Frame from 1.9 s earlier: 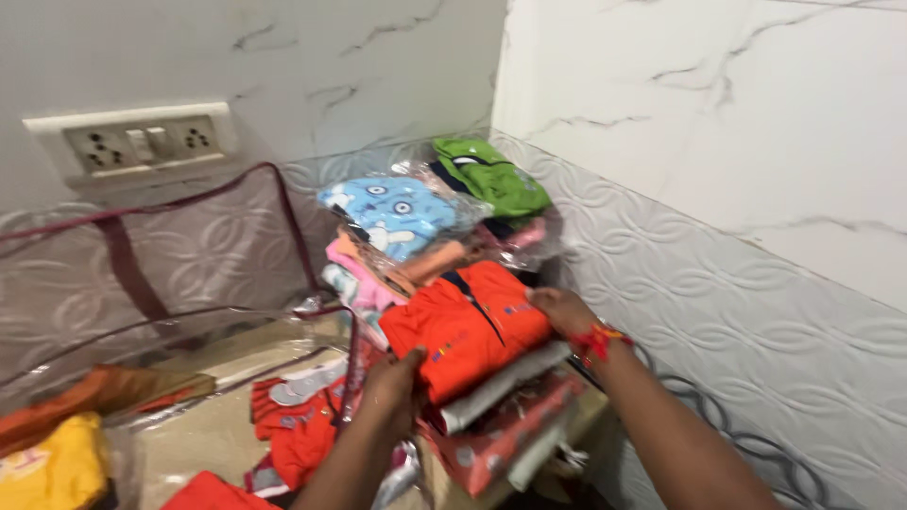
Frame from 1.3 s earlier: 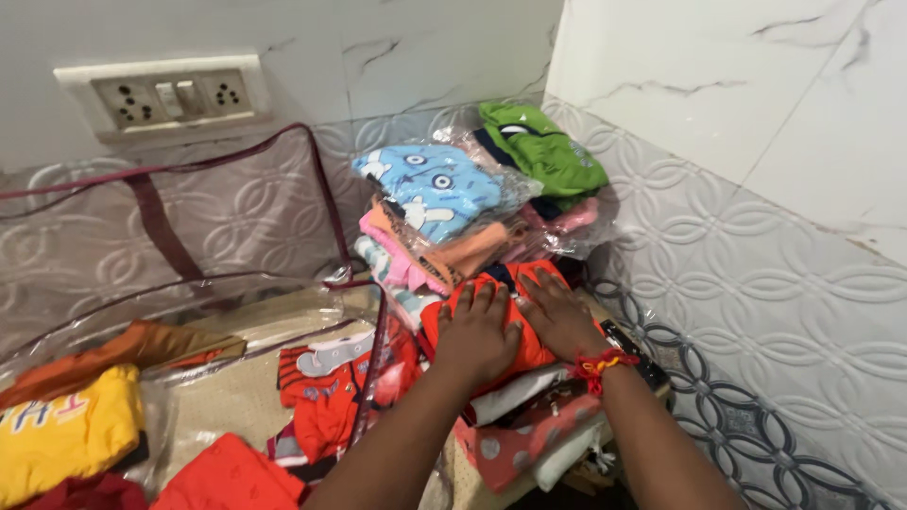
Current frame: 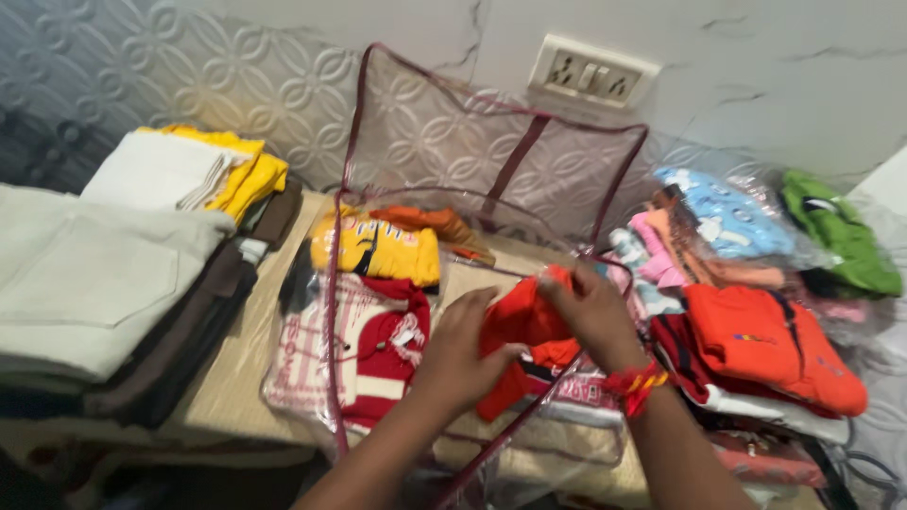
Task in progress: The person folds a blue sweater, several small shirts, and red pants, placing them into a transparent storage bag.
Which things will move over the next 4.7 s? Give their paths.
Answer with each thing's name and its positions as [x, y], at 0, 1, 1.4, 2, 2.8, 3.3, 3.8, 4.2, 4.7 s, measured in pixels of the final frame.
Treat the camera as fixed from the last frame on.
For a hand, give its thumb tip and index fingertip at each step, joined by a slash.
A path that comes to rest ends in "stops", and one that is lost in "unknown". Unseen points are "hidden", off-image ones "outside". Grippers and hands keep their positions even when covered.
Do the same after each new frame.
small red pants: [522, 326] [556, 296] [492, 355] [491, 362] [487, 360] [455, 368] [442, 389] [429, 393] [506, 343]
left hand: [517, 349]/[489, 291] [499, 197]/[502, 179] [483, 341]/[479, 309] [482, 436]/[474, 387] [466, 439]/[468, 431] [429, 442]/[420, 428] [405, 493]/[396, 456] [387, 485]/[372, 448] [398, 316]/[401, 291]
right hand: [547, 288]/[548, 289] [662, 212]/[652, 190] [509, 317]/[522, 293] [554, 423]/[585, 404] [534, 388]/[545, 362] [474, 462]/[459, 417] [491, 317]/[478, 308] [478, 307]/[474, 286] [595, 342]/[593, 322]

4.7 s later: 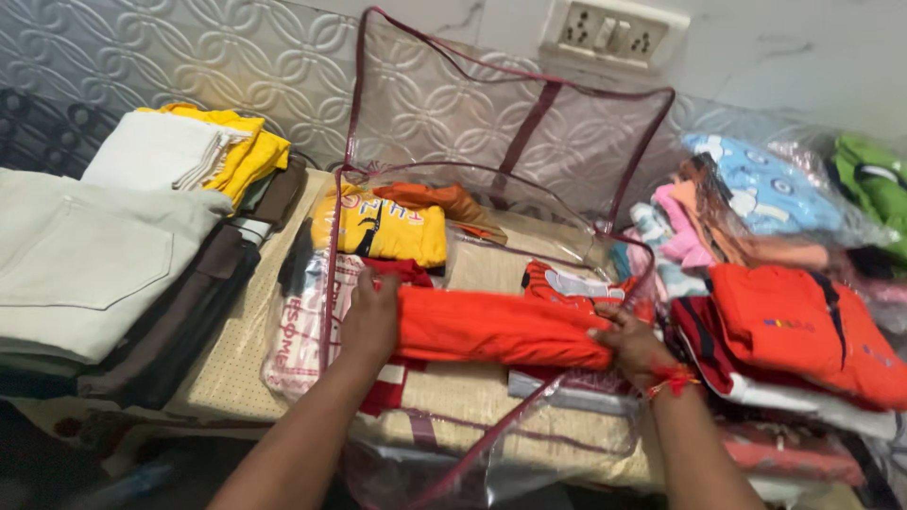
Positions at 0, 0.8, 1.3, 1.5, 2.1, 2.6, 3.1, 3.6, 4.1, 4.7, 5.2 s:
small red pants: [499, 329] [514, 338] [516, 345] [518, 350] [517, 352] [458, 325] [457, 337] [711, 285] outside outside [861, 315]
left hand: [384, 304]/[387, 278] [433, 390]/[424, 341] [417, 334]/[382, 314] [405, 331]/[378, 331] [404, 331]/[380, 330] [388, 308]/[380, 343] [405, 327]/[375, 339] [507, 285]/[512, 290] [780, 283]/[738, 280] [799, 351]/[809, 285] [739, 360]/[724, 299]
right hand: [593, 327]/[591, 305] [490, 326]/[496, 300] [485, 322]/[478, 310] [510, 331]/[518, 315] [540, 310]/[566, 306] [391, 361]/[405, 313] [462, 344]/[481, 331] [620, 282]/[617, 279] [832, 315]/[838, 320] [795, 294]/[800, 274] [798, 312]/[803, 291]

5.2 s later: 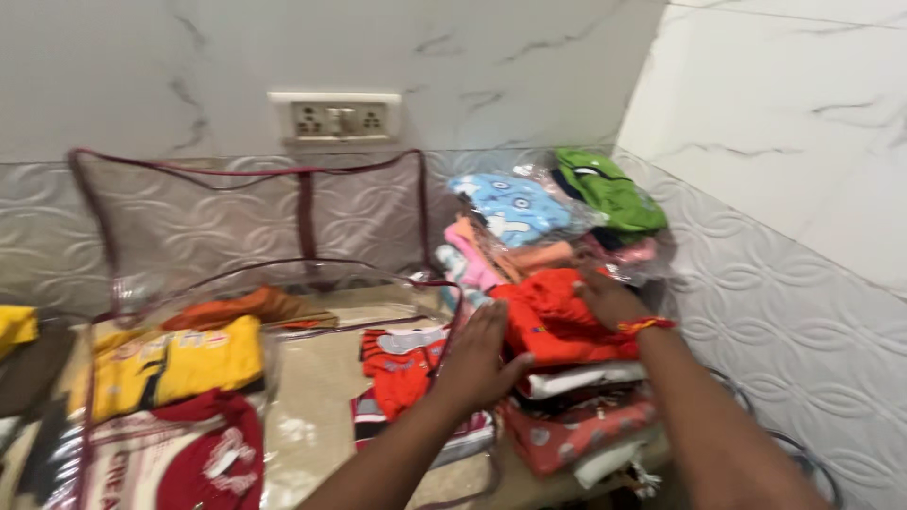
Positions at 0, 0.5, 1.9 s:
small red pants: [556, 305] [301, 444] [301, 444]
orange shirt with navy trim: [404, 366] [404, 366] [295, 321]
left hand: [524, 360]/[498, 305] [312, 489]/[296, 485] [49, 343]/[77, 320]
right hand: [574, 285]/[575, 263] [383, 307]/[389, 295] [324, 213]/[312, 200]

